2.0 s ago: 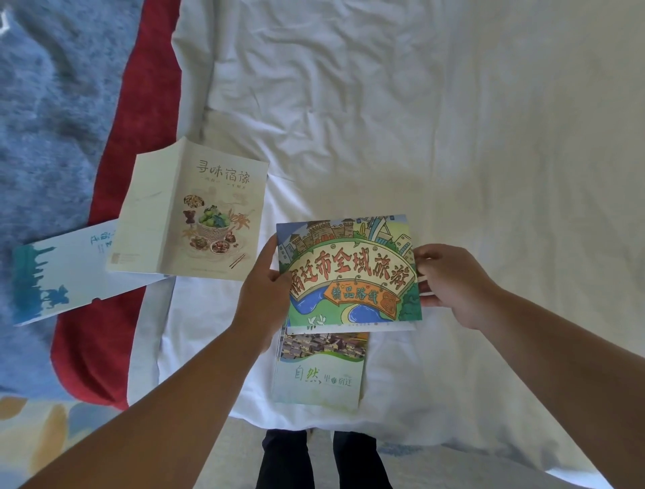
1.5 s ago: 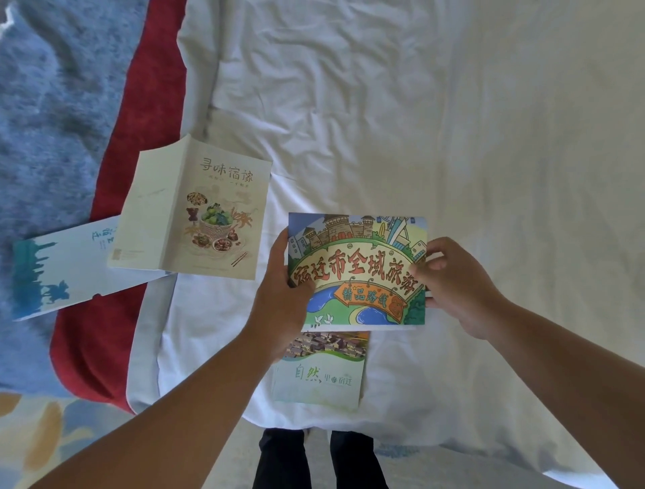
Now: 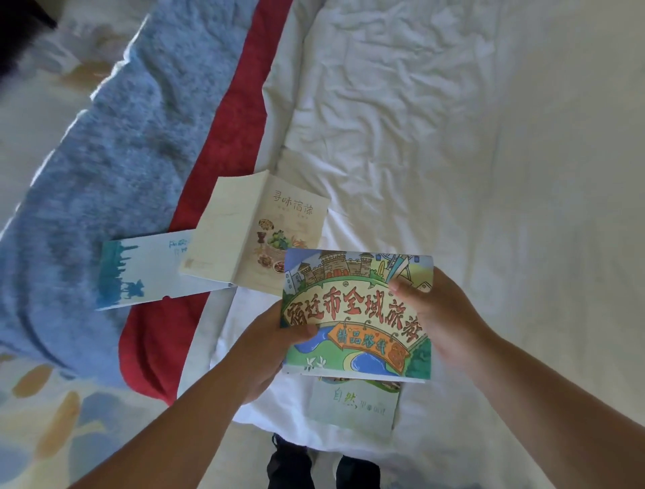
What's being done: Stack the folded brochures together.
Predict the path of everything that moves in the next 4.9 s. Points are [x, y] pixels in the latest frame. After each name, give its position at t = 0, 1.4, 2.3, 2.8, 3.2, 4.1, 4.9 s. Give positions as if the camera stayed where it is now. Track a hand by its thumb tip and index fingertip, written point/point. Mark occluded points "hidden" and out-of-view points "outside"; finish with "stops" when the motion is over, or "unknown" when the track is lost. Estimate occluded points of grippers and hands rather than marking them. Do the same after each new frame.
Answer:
colorful cartoon map brochure: [357, 316] [272, 353] [274, 365] stops
left hand: [318, 335]/[320, 304] [263, 352]/[262, 321] [270, 353]/[258, 321] [302, 440]/[294, 386] [261, 377]/[252, 326] [218, 393]/[256, 348] [252, 255]/[228, 221]
right hand: [386, 277]/[386, 275] [280, 379]/[275, 323] [286, 383]/[278, 315] [306, 355]/[275, 313] [305, 351]/[272, 312] [273, 386]/[259, 308] [257, 349]/[265, 302]

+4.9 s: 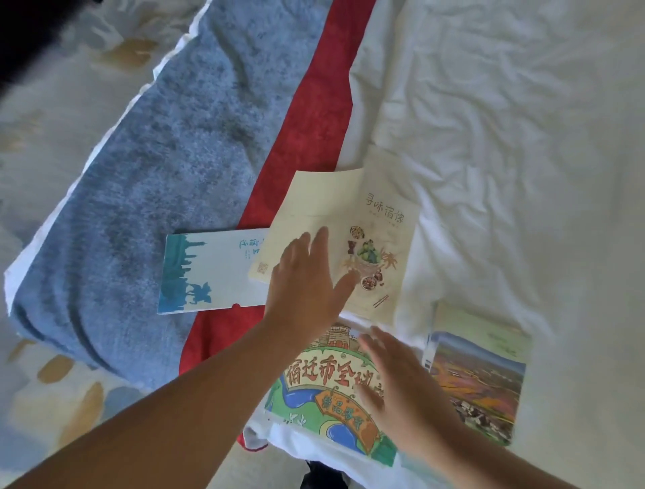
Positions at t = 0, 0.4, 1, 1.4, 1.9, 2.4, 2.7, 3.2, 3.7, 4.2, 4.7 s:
cream food booklet: [345, 237] [341, 238] [413, 227] [482, 283] [487, 250] stops
white and teal skyline brochure: [227, 270] [227, 270] [227, 270] [227, 270] [227, 270] [227, 270] [227, 270] [227, 270] [236, 268] [334, 171] [376, 202]
left hand: [354, 268]/[322, 223] [338, 240]/[321, 223] [392, 228]/[421, 218] [444, 274]/[435, 233] [461, 281]/[491, 236] [473, 278]/[481, 244] [471, 271]/[478, 235] [350, 265]/[354, 231] [255, 307]/[257, 259] [309, 155]/[312, 173] [347, 167]/[363, 169]
right hand: [350, 379]/[357, 323] [374, 297]/[397, 269] [428, 233]/[436, 213] [521, 285]/[519, 253] [495, 280]/[513, 234] [486, 286]/[507, 204] [487, 289]/[509, 206] [489, 301]/[511, 205] [476, 319]/[473, 223] [470, 298]/[480, 218] [474, 298]/[480, 220]

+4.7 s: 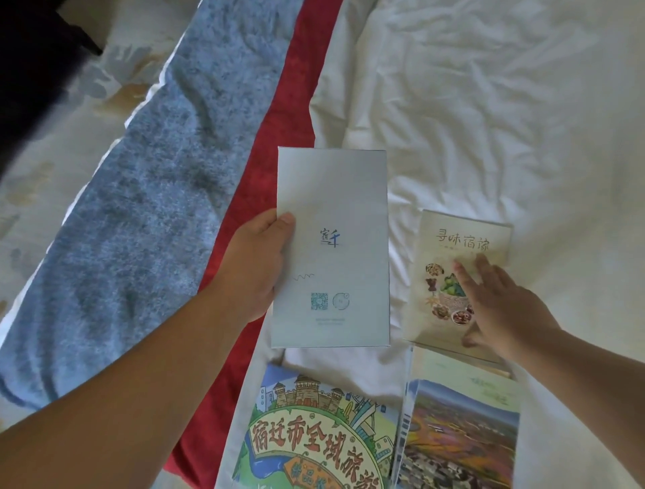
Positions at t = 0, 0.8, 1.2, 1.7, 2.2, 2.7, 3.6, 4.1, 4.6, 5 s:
colorful cartoon map brochure: [321, 442] [321, 442] [321, 442] [321, 442] [321, 442] [321, 442] [321, 442] [323, 443] [333, 420] [382, 400]
white and teal skyline brochure: [332, 247] [405, 346] [456, 401] [453, 426] [408, 416] [401, 395] [298, 375] [183, 387] [173, 379] [208, 365]
left hand: [291, 218]/[309, 217] [370, 316]/[390, 325] [416, 357]/[440, 366] [414, 365]/[437, 373] [387, 366]/[408, 381] [387, 353]/[406, 365] [249, 349]/[261, 339] [129, 365]/[135, 356] [116, 364]/[117, 352] [150, 359]/[162, 344]
right hand: [459, 336]/[455, 251] [375, 374]/[437, 291] [399, 445]/[460, 335] [418, 469]/[471, 349] [419, 465]/[417, 364] [417, 418]/[403, 356] [348, 405]/[321, 391] [330, 443]/[347, 386] [349, 418]/[368, 406] [408, 411]/[406, 397]

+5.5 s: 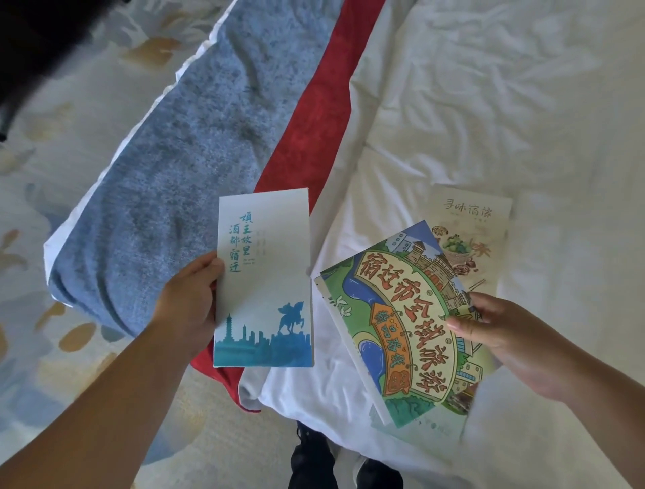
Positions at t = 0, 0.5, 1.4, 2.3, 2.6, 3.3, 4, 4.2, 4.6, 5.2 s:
colorful cartoon map brochure: [406, 323] [453, 329] outside hidden hidden hidden hidden hidden hidden hidden
white and teal skyline brochure: [263, 278] [276, 275] [339, 152] outside outside hidden hidden hidden hidden hidden
left hand: [219, 264]/[230, 253] [224, 248]/[238, 236] [222, 38]/[251, 28] unknown
right hand: [441, 321]/[431, 310] [504, 329]/[482, 314] outside unknown

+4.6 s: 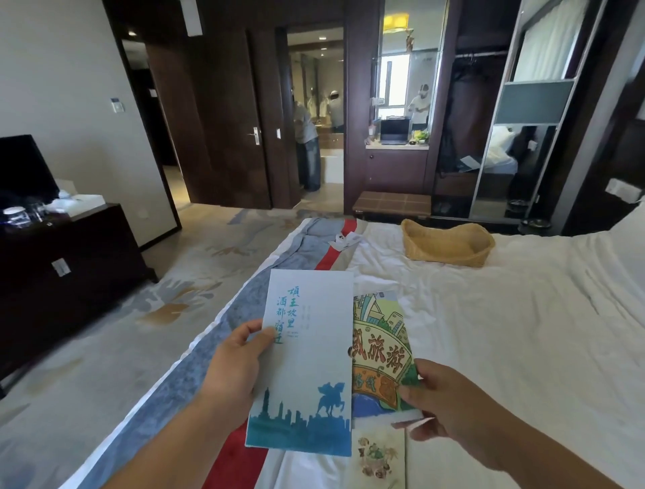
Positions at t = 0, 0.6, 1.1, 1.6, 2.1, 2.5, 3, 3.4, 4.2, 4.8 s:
colorful cartoon map brochure: [375, 360] [375, 337] [368, 378] [366, 369] [376, 364] [377, 370] [395, 388] [348, 472] outside outside
white and teal skyline brochure: [304, 360] [295, 347] [295, 347] [308, 364] [319, 364] [322, 372] [336, 395] [302, 488] outside outside
left hand: [271, 328]/[275, 325] [258, 310]/[270, 307] [260, 305]/[274, 305] [280, 320]/[289, 320] [293, 333]/[307, 316] [302, 346]/[310, 325] [317, 381]/[322, 356] [293, 470]/[295, 445] outside outside
right hand: [400, 392]/[388, 382] [411, 345]/[399, 345] [412, 345]/[406, 349] [388, 312]/[388, 316] [386, 350]/[378, 355] [386, 358]/[379, 362] [393, 382]/[386, 384] [392, 473]/[390, 461] outside/[310, 480] outside/[311, 478]

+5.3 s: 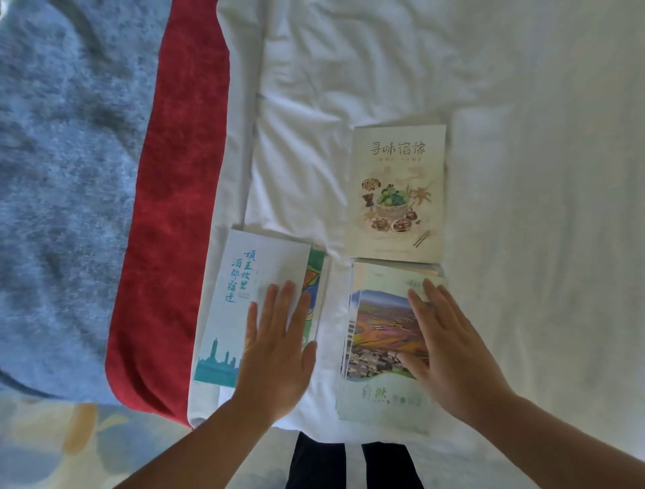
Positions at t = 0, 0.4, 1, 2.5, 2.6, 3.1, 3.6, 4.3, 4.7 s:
colorful cartoon map brochure: [312, 297] [312, 297] [312, 297] [312, 297] [312, 297] [312, 297] [308, 298] [324, 299] [500, 291]
left hand: [308, 341]/[301, 293] [381, 387]/[377, 334] [367, 412]/[375, 358] [376, 337]/[372, 297] [376, 338]/[373, 301] [272, 310]/[253, 272] [239, 299]/[213, 274] [206, 290]/[213, 290] [222, 280]/[225, 283]
right hand: [397, 354]/[409, 292] [396, 372]/[420, 304] [395, 367]/[412, 304] [414, 338]/[427, 301] [412, 341]/[421, 303] [388, 339]/[389, 299] [296, 308]/[320, 275] [344, 268]/[344, 276] [558, 279]/[556, 277]

